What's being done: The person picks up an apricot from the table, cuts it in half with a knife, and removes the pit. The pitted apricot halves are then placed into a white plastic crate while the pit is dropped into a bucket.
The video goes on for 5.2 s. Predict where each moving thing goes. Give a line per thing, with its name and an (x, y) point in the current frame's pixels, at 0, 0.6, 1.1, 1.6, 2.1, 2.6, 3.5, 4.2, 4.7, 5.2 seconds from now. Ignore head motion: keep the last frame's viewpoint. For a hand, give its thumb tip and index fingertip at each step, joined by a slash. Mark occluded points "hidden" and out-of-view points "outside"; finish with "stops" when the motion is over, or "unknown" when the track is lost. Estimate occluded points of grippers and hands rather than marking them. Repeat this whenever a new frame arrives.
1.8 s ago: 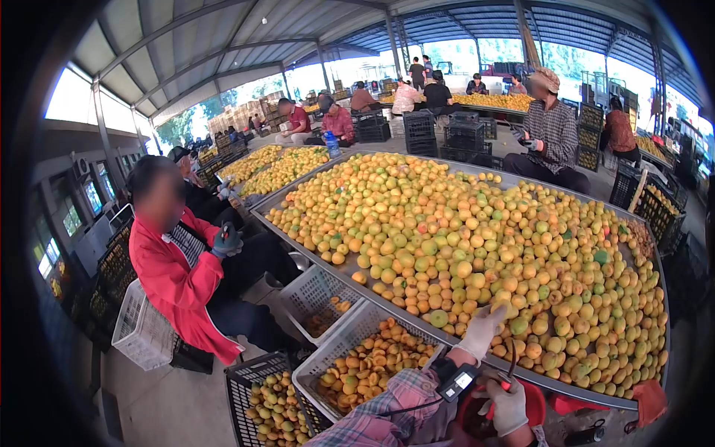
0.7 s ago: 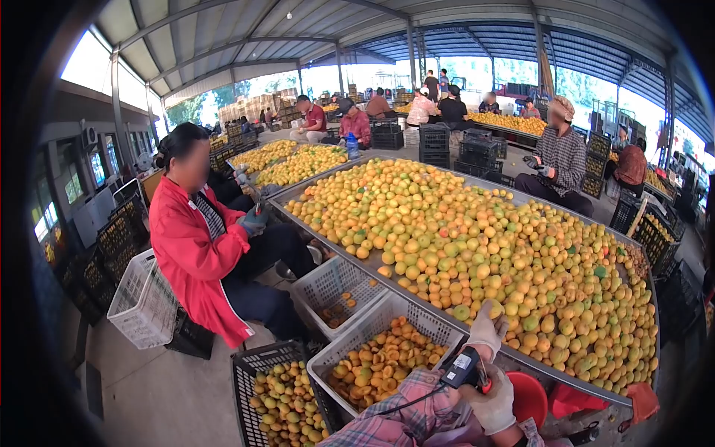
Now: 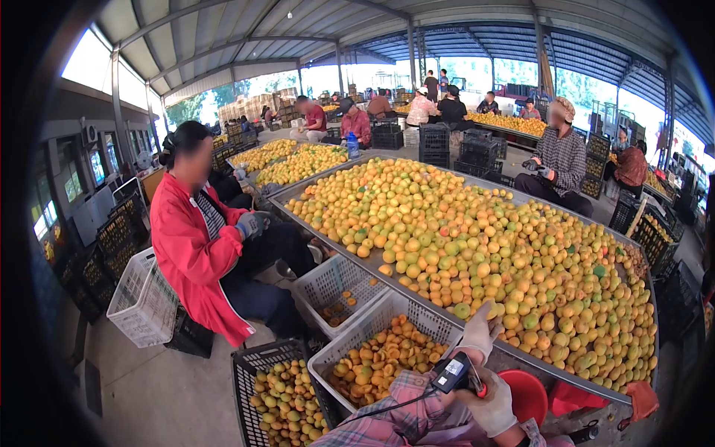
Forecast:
red-handled curved knife: (478, 386) (562, 391) (612, 413) (604, 398) (594, 380) (582, 360) (538, 374) (581, 393) stops
yellow-green apricot: (488, 312) (481, 333) (477, 340) (472, 324) (467, 331) (481, 334) (470, 362) (508, 355) (478, 316) hidden
left hand: (487, 304)/(492, 304) (481, 324)/(489, 327) (485, 325)/(496, 332) (503, 303)/(506, 312) (507, 318)/(499, 321) (499, 310)/(510, 313) (487, 352)/(509, 346) (534, 333)/(534, 345) (509, 320)/(509, 310) (484, 292)/(485, 288)
right hand: (460, 393)/(469, 373) (568, 374)/(560, 376) (624, 401)/(616, 404) (630, 389)/(622, 385) (634, 359)/(626, 363) (591, 346)/(576, 368) (547, 377)/(527, 367) (591, 386)/(574, 388) (588, 389)/(573, 392) (583, 388)/(571, 393)

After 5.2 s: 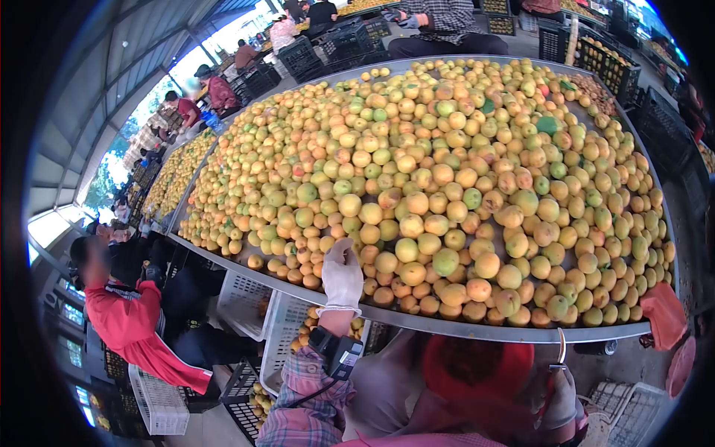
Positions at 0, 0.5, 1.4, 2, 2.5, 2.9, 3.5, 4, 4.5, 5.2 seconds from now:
red-handled curved knife: (557, 369) (551, 363) (562, 354) (560, 341) (473, 402) (447, 442) outside outside (423, 443) outside
golden-orange apricot: hidden hidden (419, 197) (440, 248) (441, 398) (416, 431) outside (384, 438) (388, 433) outside
left hand: (349, 251)/(349, 243) (318, 248)/(320, 242) (427, 208)/(418, 186) (447, 264)/(428, 229) (442, 414)/(432, 366) outside/(420, 411) outside/(387, 431) outside/(398, 421) outside/(402, 417) outside/(398, 435)
right hand: (561, 367)/(543, 369) (555, 367)/(535, 377) (566, 355)/(547, 374) (555, 339)/(535, 350) (465, 400)/(449, 394) (434, 440)/(423, 432) outside/(405, 439) outside/(404, 434) (429, 444)/(409, 425) outside/(388, 445)

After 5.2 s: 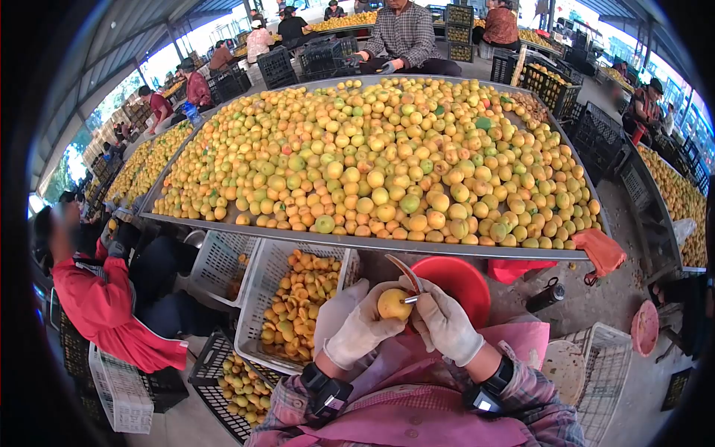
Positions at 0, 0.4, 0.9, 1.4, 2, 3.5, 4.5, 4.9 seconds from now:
red-handled curved knife: (416, 286) (411, 284) (404, 283) (428, 302) (439, 295) (433, 300) (436, 289) (426, 288)
golden-orange apricot: (394, 305) (388, 302) (382, 296) (406, 295) (401, 284) (413, 300) (412, 284) (406, 285)
left hand: (406, 324)/(403, 288) (400, 320)/(385, 282) (395, 306)/(394, 286) (418, 306)/(407, 276) (401, 294)/(404, 268) (417, 322)/(423, 280) (409, 291)/(413, 268) (407, 293)/(412, 274)
right hand: (424, 291)/(402, 281) (409, 296)/(405, 271) (411, 284)/(396, 266) (440, 279)/(422, 315) (436, 310)/(432, 308) (430, 303)/(418, 292) (437, 302)/(431, 274) (429, 305)/(430, 274)

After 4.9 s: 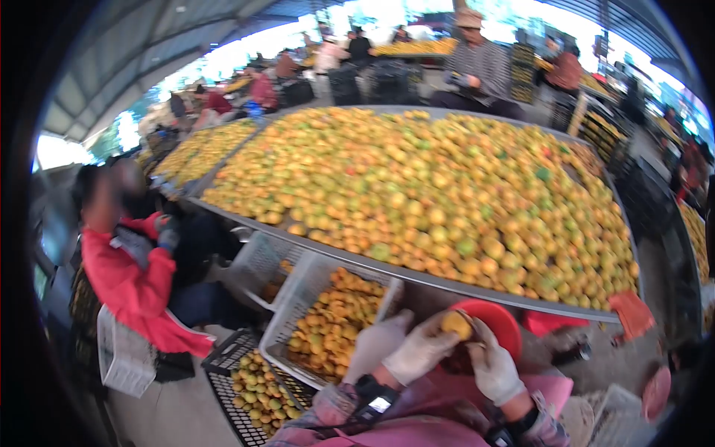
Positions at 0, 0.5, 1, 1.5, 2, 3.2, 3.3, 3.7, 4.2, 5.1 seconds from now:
red-handled curved knife: (474, 332) (470, 323) hidden hidden hidden hidden hidden hidden (494, 367) (478, 361)
golden-orange apricot: (456, 326) (464, 320) (461, 320) (471, 321) (477, 321) (469, 330) (468, 331) (467, 338) (474, 333) (472, 340)
left hand: (457, 334)/(463, 317) (459, 325)/(472, 310) (468, 328)/(469, 309) (483, 336)/(475, 314) (483, 334)/(479, 308) (480, 338)/(469, 325) (479, 339)/(467, 328) (481, 343)/(469, 332) (476, 340)/(474, 334) (471, 348)/(472, 332)
right hand: (473, 348)/(480, 319) (467, 340)/(483, 310) (467, 341)/(480, 306) (478, 343)/(493, 308) (479, 344)/(496, 310) (465, 358)/(470, 316) (462, 356)/(469, 317) (464, 366)/(464, 326) (487, 353)/(479, 318) (469, 354)/(465, 323)

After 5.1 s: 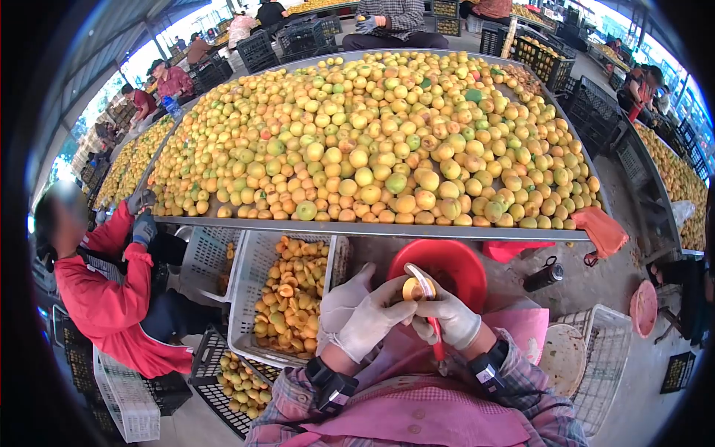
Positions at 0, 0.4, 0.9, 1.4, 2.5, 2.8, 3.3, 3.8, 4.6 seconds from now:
red-handled curved knife: (431, 313) (437, 326) (474, 265) (461, 283) (473, 270) (490, 270) (473, 275) (431, 287) (417, 265)
golden-orange apricot: (417, 291) (422, 304) (413, 301) (413, 299) (421, 307) (418, 306) (418, 318) (405, 330) (389, 325)
left hand: (415, 302)/(413, 282) (418, 309)/(429, 306) (420, 308)/(421, 292) (432, 308)/(424, 293) (425, 314)/(423, 297) (427, 300)/(428, 302) (420, 298)/(431, 309) (407, 312)/(408, 317) (391, 301)/(392, 299)
right hand: (417, 308)/(407, 272) (426, 320)/(413, 303) (465, 240)/(454, 239) (426, 274)/(424, 259) (450, 253)/(434, 257) (462, 251)/(448, 256) (443, 269)/(440, 289) (402, 319)/(396, 308) (398, 269)/(393, 291)

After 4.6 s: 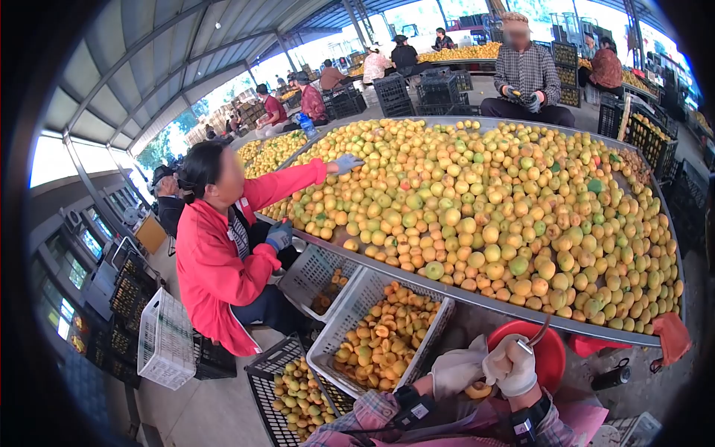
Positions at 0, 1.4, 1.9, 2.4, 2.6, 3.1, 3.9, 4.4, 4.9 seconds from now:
red-handled curved knife: (525, 345) (539, 352) (529, 350) (559, 343) (576, 325) (559, 217) (540, 210) (517, 299) (491, 375)
golden-orange apricot: (478, 389) (523, 345) (504, 342) (432, 322) (402, 337) hidden hidden hidden hidden
yellow-orange apricot: hidden hidden hidden hidden hidden hidden (539, 214) (502, 294) (476, 362)
left hand: (488, 370)/(488, 368) (525, 333)/(529, 335) (499, 325)/(507, 331) (435, 315)/(436, 314) (409, 331)/(404, 326) (460, 287)/(473, 288) (467, 281)/(482, 284) (477, 303)/(489, 300) (480, 361)/(489, 357)
right hand: (510, 345)/(499, 362) (526, 352)/(528, 343) (513, 353)/(515, 342) (546, 345)/(545, 337) (563, 325)/(561, 318) (552, 221)/(551, 220) (536, 215)/(540, 211) (512, 284)/(510, 287) (495, 353)/(481, 355)

